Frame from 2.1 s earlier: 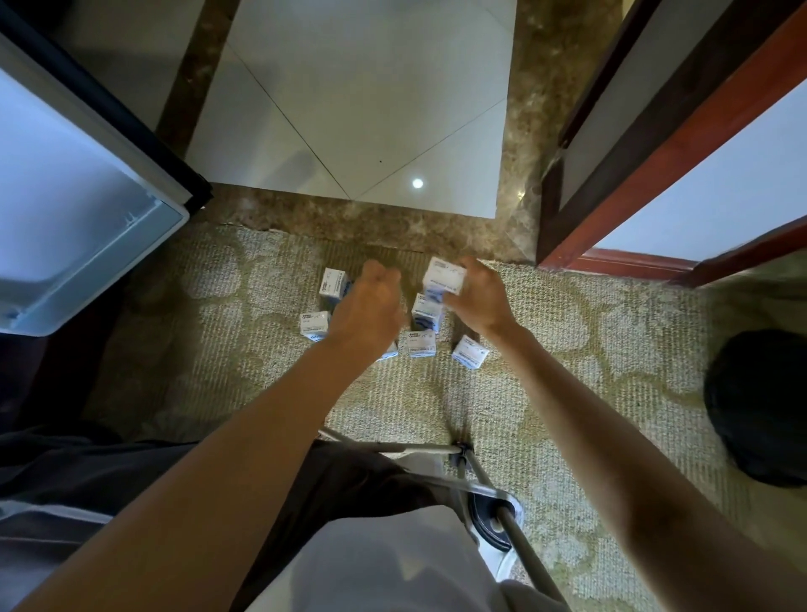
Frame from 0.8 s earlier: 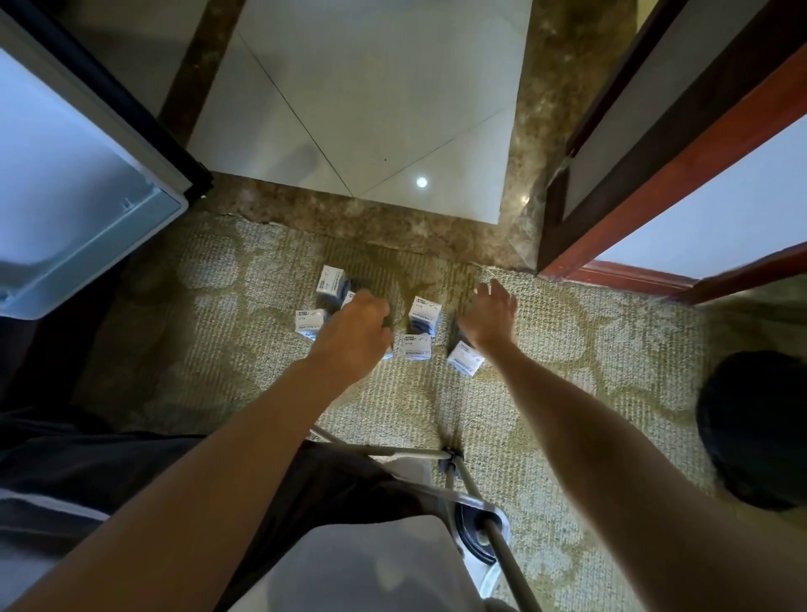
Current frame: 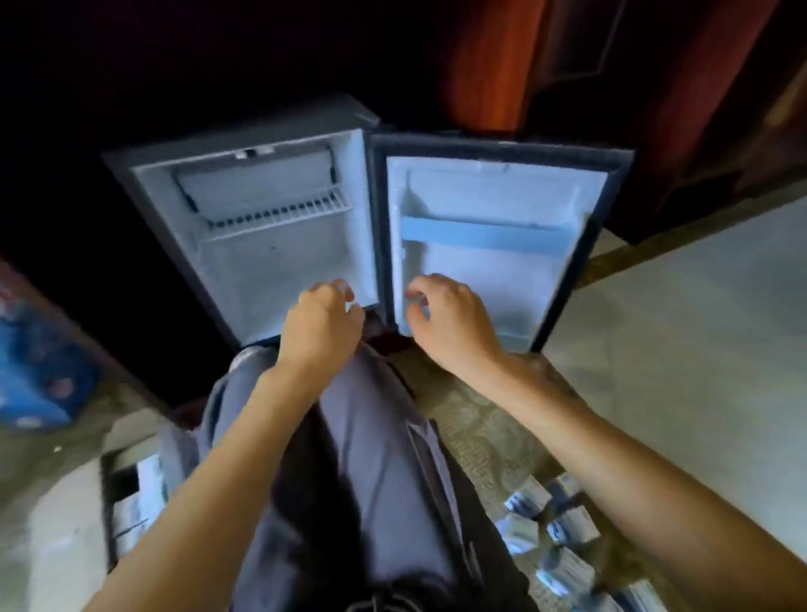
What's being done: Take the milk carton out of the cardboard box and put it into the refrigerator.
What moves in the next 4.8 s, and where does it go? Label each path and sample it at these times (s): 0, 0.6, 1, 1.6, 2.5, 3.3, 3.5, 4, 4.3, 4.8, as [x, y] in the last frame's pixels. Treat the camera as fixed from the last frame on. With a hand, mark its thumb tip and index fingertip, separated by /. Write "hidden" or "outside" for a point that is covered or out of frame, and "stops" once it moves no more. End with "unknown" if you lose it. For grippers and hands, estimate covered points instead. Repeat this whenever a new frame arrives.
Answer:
blue and white milk carton: hidden outside outside [148, 611] outside [120, 294] [181, 231] [219, 198] stops
blue and white milk carton: hidden [135, 586] [135, 586] [120, 585] [91, 584] [159, 258] [214, 216] [244, 191] [249, 193] [254, 193]
left hand: [349, 298]/[348, 293] [23, 552]/[30, 550] outside outside [99, 591]/outside [113, 286]/[87, 298] [175, 226]/[158, 226] [212, 198]/[204, 181] [221, 199]/[212, 181] [230, 207]/[212, 196]
right hand: [416, 301]/[405, 292] [47, 468]/[58, 463] [134, 549]/[128, 562] [120, 585]/[114, 601] [97, 572]/[87, 564] [166, 257]/[180, 247] [216, 217]/[219, 204] [304, 233]/[285, 210] [254, 200]/[248, 187] [255, 205]/[257, 189]

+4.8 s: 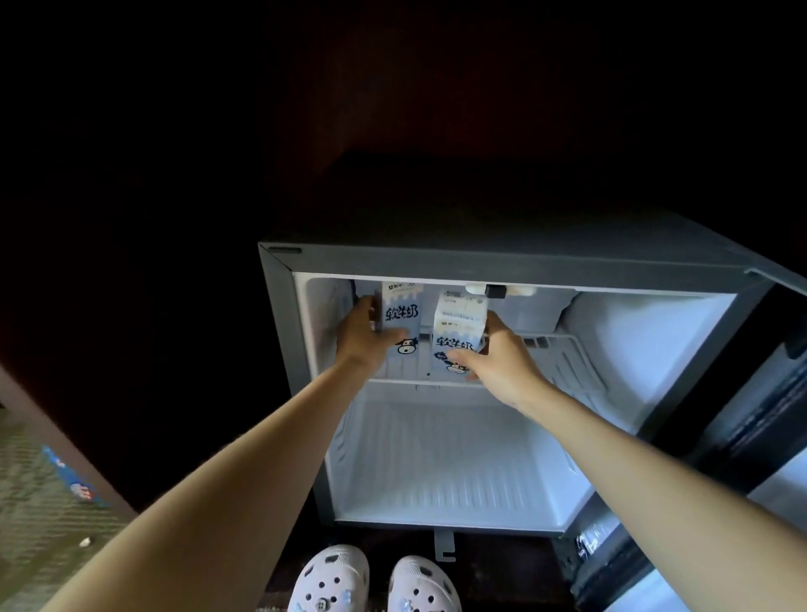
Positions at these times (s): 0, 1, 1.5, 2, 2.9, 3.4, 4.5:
blue and white milk carton: [456, 334] [444, 312] [441, 310] stops
left hand: [408, 337]/[390, 310] [404, 344]/[394, 309] [398, 343]/[391, 312] [382, 348]/[382, 307] outside outside outside
right hand: [448, 351]/[458, 322] [443, 327]/[448, 296] [440, 326]/[443, 300] [442, 338]/[460, 319] outside outside outside

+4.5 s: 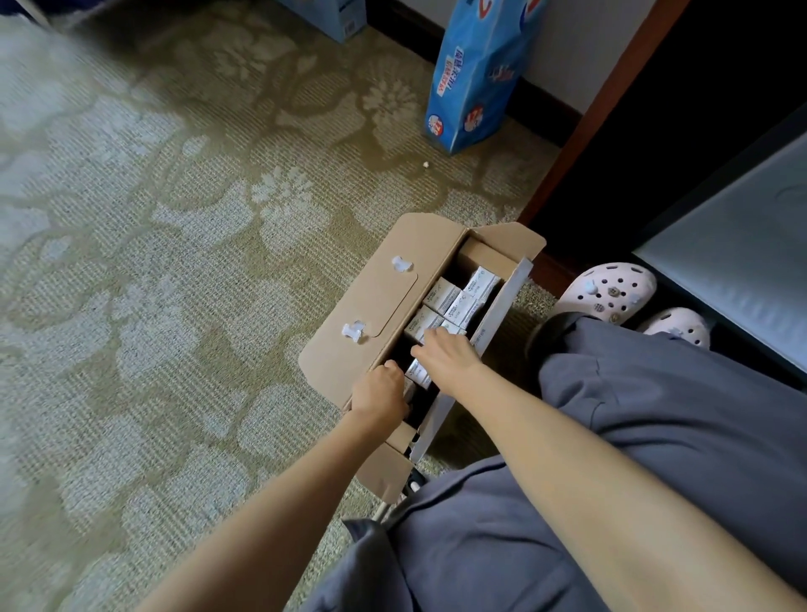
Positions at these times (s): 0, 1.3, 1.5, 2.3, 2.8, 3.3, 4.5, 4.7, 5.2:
blue and white milk carton: [421, 371] [801, 186] outside outside outside outside outside stops
blue and white milk carton: [405, 390] [760, 212] outside outside outside outside outside outside outside
left hand: [402, 396]/[388, 375] [669, 163]/[657, 120] outside outside outside outside outside outside outside
right hand: [442, 363]/[422, 345] [784, 215]/outside outside outside outside outside outside outside outside

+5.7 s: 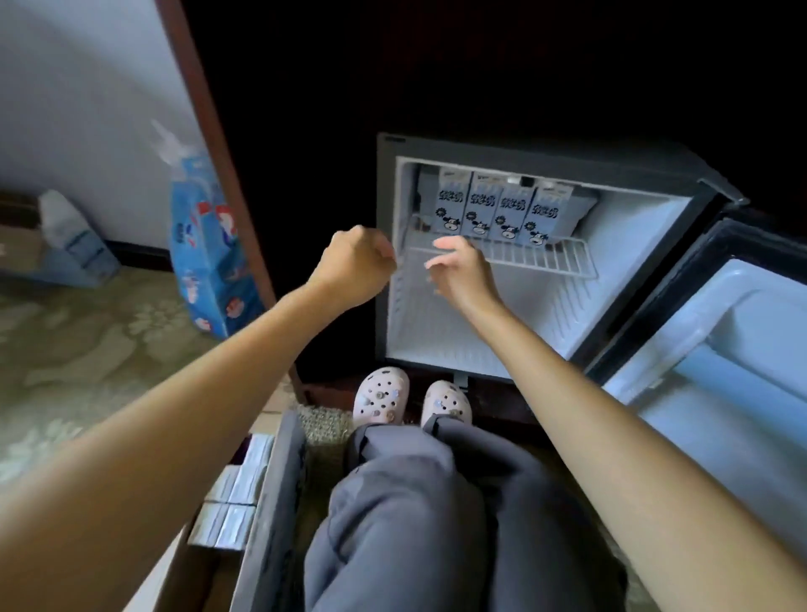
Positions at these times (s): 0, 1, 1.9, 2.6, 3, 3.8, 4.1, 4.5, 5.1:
blue and white milk carton: [207, 524] [190, 526] [165, 480] [500, 248] [581, 232] [579, 218] stops
left hand: [381, 252]/[392, 252] [191, 541]/[205, 508] [166, 485]/[174, 436] [444, 271]/[445, 246] [467, 252]/[469, 242] [439, 230]/[446, 214] [441, 230]/[447, 215] [444, 232]/[447, 217] [454, 244]/[457, 225]
right hand: [439, 267]/[431, 249] [241, 506]/[236, 502] [205, 502]/[203, 467] [467, 257]/[500, 261] [556, 250]/[582, 252] [551, 241]/[584, 236] [553, 239]/[580, 234] [539, 231]/[581, 232] [540, 253]/[578, 246]

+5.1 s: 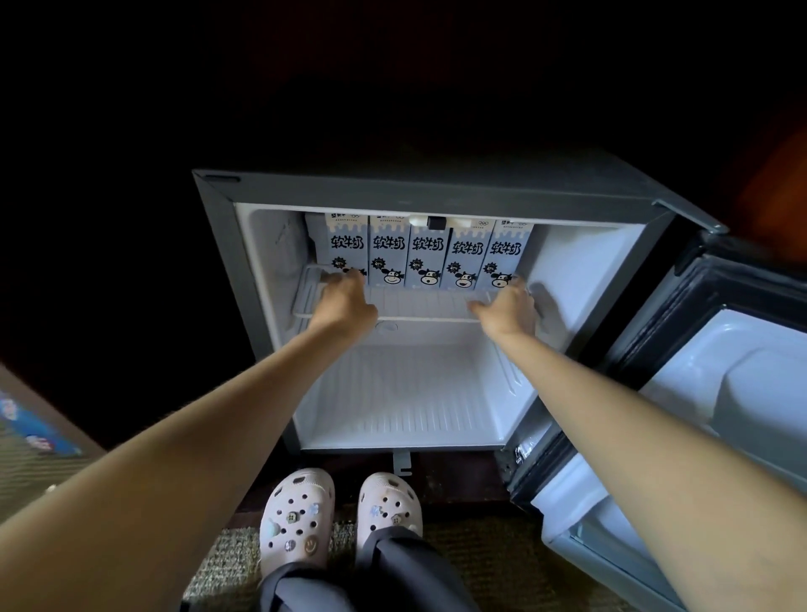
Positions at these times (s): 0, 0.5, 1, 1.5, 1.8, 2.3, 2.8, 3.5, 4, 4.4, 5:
blue and white milk carton: outside outside outside outside outside outside outside [349, 396] [370, 382] [371, 383] [368, 352]
blue and white milk carton: hidden outside outside outside outside outside [86, 583] [398, 390] [405, 380] [407, 380] [399, 351]
left hand: [359, 305]/[362, 277] [42, 557]/[79, 503] outside outside outside outside outside [336, 395]/[340, 372] [359, 383]/[361, 368] [365, 401]/[363, 372] [362, 366]/[359, 341]
right hand: [471, 300]/[514, 285] [171, 495]/[175, 488] outside outside outside outside [34, 586]/[124, 521] [388, 382]/[421, 371] [393, 371]/[418, 362] [400, 404]/[403, 374] [395, 366]/[398, 345]

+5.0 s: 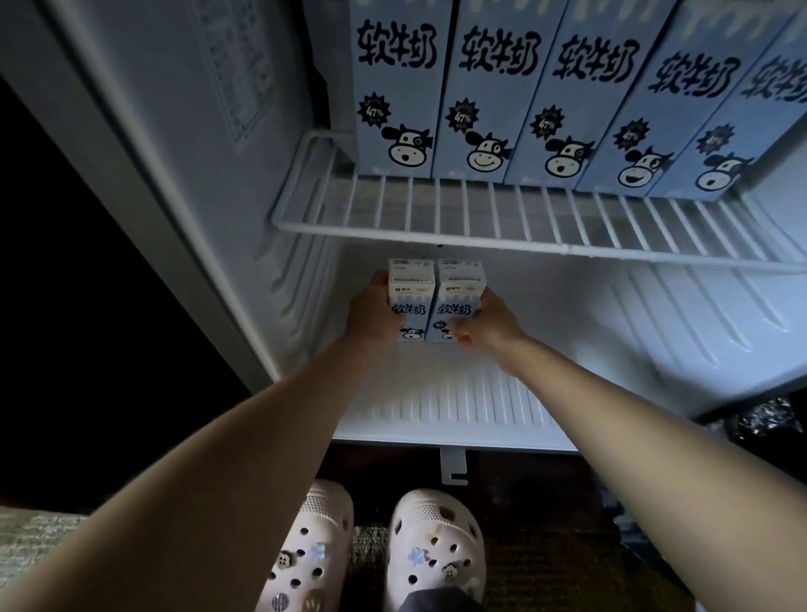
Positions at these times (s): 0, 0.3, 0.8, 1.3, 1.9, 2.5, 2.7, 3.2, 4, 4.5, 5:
blue and white milk carton: [410, 299] [406, 287] [398, 280] [398, 279] [401, 280] [402, 280] [401, 280] [399, 289] stops
blue and white milk carton: [455, 300] [448, 289] [440, 281] [441, 282] [444, 283] [443, 281] [443, 281] [441, 289] stops
left hand: [400, 320]/[396, 281] [388, 299]/[395, 270] [379, 285]/[389, 260] [380, 286]/[390, 264] [387, 286]/[395, 272] [392, 290]/[398, 271] [397, 294]/[396, 275] [316, 437]/[347, 406] outside outside outside
right hand: [449, 323]/[454, 291] [441, 310]/[449, 280] [436, 303]/[445, 273] [437, 302]/[444, 270] [442, 306]/[445, 272] [443, 301]/[443, 272] [440, 307]/[446, 279] [423, 383]/[398, 369] outside outside outside

